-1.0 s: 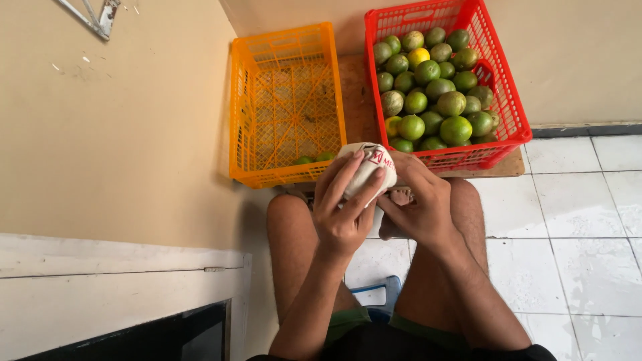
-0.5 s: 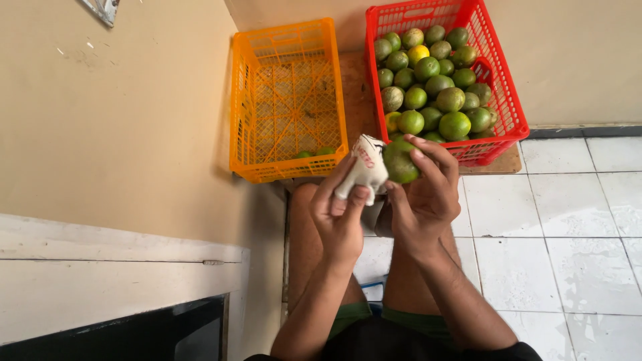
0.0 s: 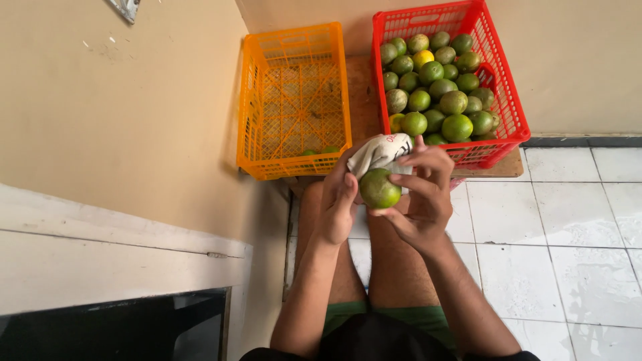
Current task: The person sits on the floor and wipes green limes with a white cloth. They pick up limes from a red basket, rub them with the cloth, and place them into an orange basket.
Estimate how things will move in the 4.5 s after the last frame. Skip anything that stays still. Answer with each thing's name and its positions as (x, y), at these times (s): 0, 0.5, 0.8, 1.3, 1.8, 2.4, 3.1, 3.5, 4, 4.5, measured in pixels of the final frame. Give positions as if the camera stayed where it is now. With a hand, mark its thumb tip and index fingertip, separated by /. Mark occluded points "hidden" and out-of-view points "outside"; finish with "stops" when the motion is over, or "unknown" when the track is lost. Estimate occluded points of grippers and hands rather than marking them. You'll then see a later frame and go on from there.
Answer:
white cloth with red print: (381, 152) (382, 149) (389, 159) (395, 176) (416, 157) (413, 150) (419, 152) (403, 134) (392, 150) (399, 145)
green lime: (379, 189) (374, 174) (370, 176) (373, 183) (392, 177) (396, 174) (400, 147) (381, 138) (384, 144) (387, 151)
left hand: (355, 174)/(374, 136) (372, 173)/(353, 151) (359, 180)/(356, 160) (374, 195)/(368, 168) (395, 191)/(389, 164) (390, 183)/(391, 157) (401, 160)/(408, 128) (387, 152)/(377, 121) (383, 163)/(362, 120) (385, 162)/(382, 135)
right hand: (369, 211)/(391, 175) (365, 189)/(389, 162) (376, 192)/(433, 140) (375, 200)/(374, 173) (411, 171)/(399, 154) (412, 165)/(394, 151) (394, 172)/(433, 148) (391, 148)/(399, 117) (367, 169)/(360, 157) (413, 136)/(398, 118)

